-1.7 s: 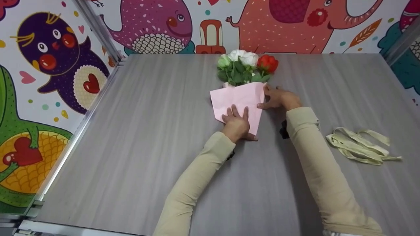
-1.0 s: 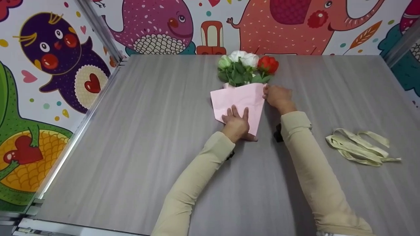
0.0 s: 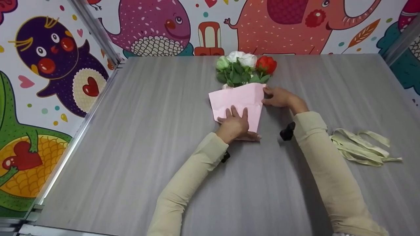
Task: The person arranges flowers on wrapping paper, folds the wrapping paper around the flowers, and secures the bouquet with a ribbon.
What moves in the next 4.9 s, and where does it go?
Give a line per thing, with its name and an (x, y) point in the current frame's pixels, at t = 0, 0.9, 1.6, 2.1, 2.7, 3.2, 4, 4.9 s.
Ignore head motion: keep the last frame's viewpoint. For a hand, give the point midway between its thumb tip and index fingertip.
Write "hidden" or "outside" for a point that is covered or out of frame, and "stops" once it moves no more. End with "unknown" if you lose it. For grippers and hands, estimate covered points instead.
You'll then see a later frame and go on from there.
flower bouquet wrapped in pink paper: (240, 94) (241, 93) (233, 90) (205, 88) (175, 89) (173, 89) (177, 87) (177, 87)
cream ribbon: (361, 148) (361, 148) (356, 148) (350, 145) (329, 134) (297, 127) (243, 108) (265, 120)
left hand: (252, 124) (255, 115) (242, 112) (216, 110) (182, 110) (187, 103) (237, 97) (231, 83)
right hand: (262, 97) (308, 114) (347, 137) (342, 132) (314, 112) (286, 104) (260, 95) (313, 73)

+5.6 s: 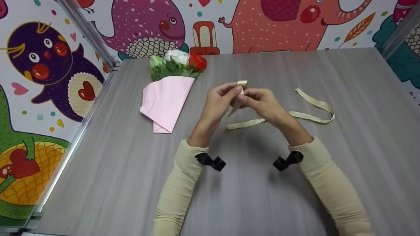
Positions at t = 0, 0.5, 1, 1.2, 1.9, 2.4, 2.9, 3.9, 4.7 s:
cream ribbon: (257, 122) (254, 134) (242, 134) (244, 134) (236, 123) (237, 131) (249, 133) (256, 140) (256, 140)
left hand: (242, 90) (221, 77) (171, 68) (163, 68) (130, 81) (110, 106) (110, 129) (108, 130) (132, 119)
right hand: (235, 102) (232, 120) (247, 144) (250, 146) (273, 146) (304, 151) (338, 142) (334, 129) (288, 113)

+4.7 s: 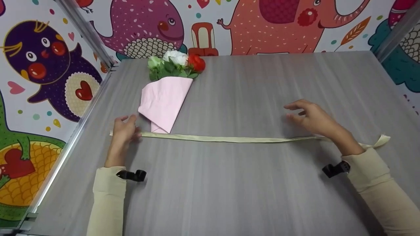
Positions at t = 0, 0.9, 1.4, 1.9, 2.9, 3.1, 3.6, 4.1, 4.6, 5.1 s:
flower bouquet wrapped in pink paper: (168, 90) (168, 90) (168, 91) (168, 91) (174, 88) (174, 89) (177, 86) (181, 86) (184, 84) (189, 82)
left hand: (130, 119) (161, 112) (173, 106) (161, 110) (171, 110) (171, 113) (169, 104) (173, 103) (180, 102) (184, 101)
right hand: (286, 115) (213, 115) (188, 112) (182, 112) (177, 107) (178, 111) (183, 110) (188, 107) (191, 106) (198, 102)

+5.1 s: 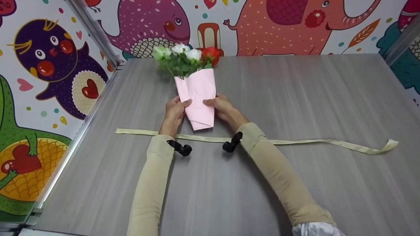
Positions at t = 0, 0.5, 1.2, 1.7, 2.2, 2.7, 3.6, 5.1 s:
flower bouquet wrapped in pink paper: (194, 83) (210, 60) (233, 53) (264, 58) (265, 70) (262, 82) (254, 114) (250, 125)
left hand: (188, 101) (202, 88) (227, 87) (237, 93) (245, 95) (243, 97) (236, 117) (216, 125)
right hand: (203, 103) (220, 88) (249, 78) (267, 86) (272, 92) (270, 102) (263, 126) (285, 140)

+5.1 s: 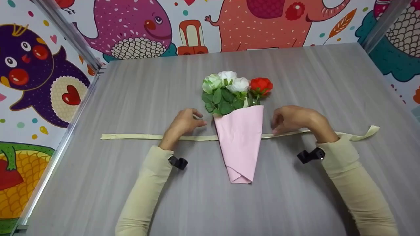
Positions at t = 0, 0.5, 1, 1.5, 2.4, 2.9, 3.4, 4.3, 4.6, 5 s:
cream ribbon: (214, 138) (214, 138) (215, 140) (216, 143) (219, 137) (221, 129) (224, 123) (228, 125) (229, 125) (225, 125)
left hand: (204, 123) (195, 141) (191, 141) (193, 148) (211, 121) (222, 116) (225, 114) (228, 117) (226, 120) (222, 121)
right hand: (274, 134) (301, 139) (307, 139) (303, 125) (276, 111) (256, 111) (238, 114) (229, 119) (229, 119) (230, 123)

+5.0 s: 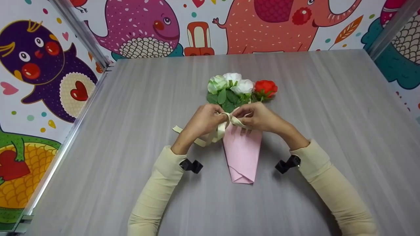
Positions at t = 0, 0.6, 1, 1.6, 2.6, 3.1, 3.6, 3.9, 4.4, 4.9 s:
cream ribbon: (232, 121) (235, 122) (235, 123) (238, 120) (244, 120) (245, 122) (241, 125) stops
left hand: (226, 122) (232, 119) (231, 120) (229, 120) (217, 123) (207, 124) (197, 126) (187, 129) (179, 131) (173, 132)
right hand: (234, 123) (233, 123) (234, 125) (248, 122) (265, 118) (272, 121) (277, 125) (281, 127) (289, 131) (293, 129)

